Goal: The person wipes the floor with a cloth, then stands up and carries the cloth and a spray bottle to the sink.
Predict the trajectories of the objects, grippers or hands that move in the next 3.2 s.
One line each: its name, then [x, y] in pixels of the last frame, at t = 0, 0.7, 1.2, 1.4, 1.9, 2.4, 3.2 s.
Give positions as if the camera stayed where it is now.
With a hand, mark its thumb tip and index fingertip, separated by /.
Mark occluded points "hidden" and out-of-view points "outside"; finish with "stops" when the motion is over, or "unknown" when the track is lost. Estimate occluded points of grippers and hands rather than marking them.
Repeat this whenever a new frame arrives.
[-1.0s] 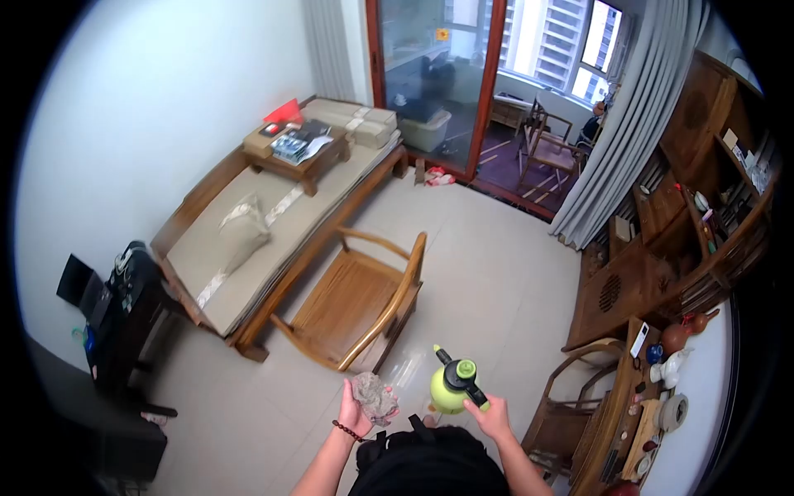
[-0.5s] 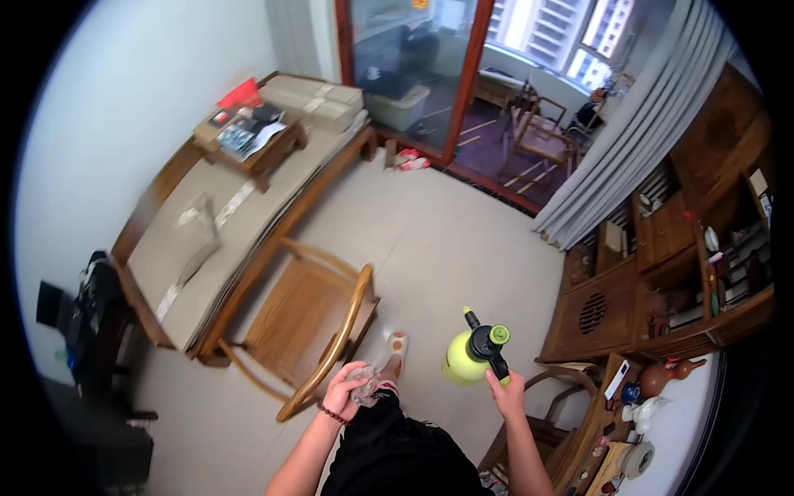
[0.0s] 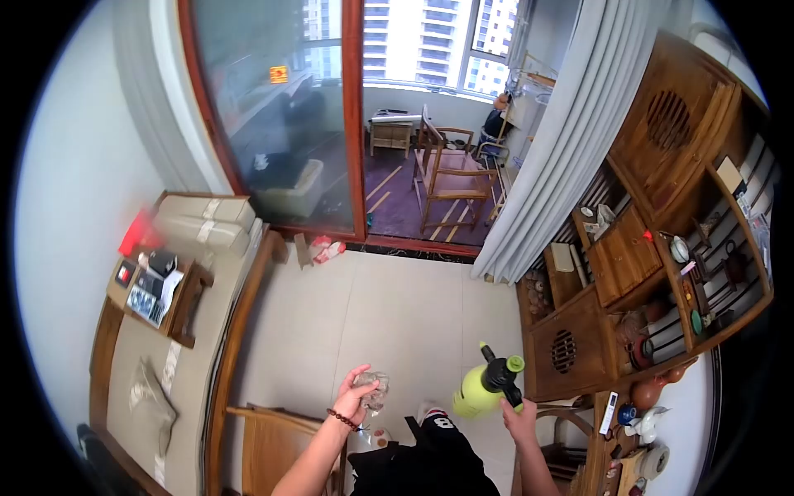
gray cleaning cloth: [373, 391] [383, 221] [403, 138] [400, 126] [376, 112] [358, 100] [308, 83]
green and black spray bottle: [485, 384] [467, 202] [439, 131] [430, 118] [415, 95] [389, 82] [322, 61]
left hand: [376, 384]/[370, 368] [381, 209]/[384, 213] [401, 132]/[402, 132] [400, 122]/[398, 122] [376, 109]/[375, 109] [357, 98]/[356, 99] [306, 82]/[304, 84]
right hand: [496, 401]/[501, 409] [478, 210]/[482, 216] [447, 134]/[450, 139] [438, 121]/[441, 124] [422, 97]/[424, 100] [393, 82]/[396, 84] [327, 59]/[329, 61]

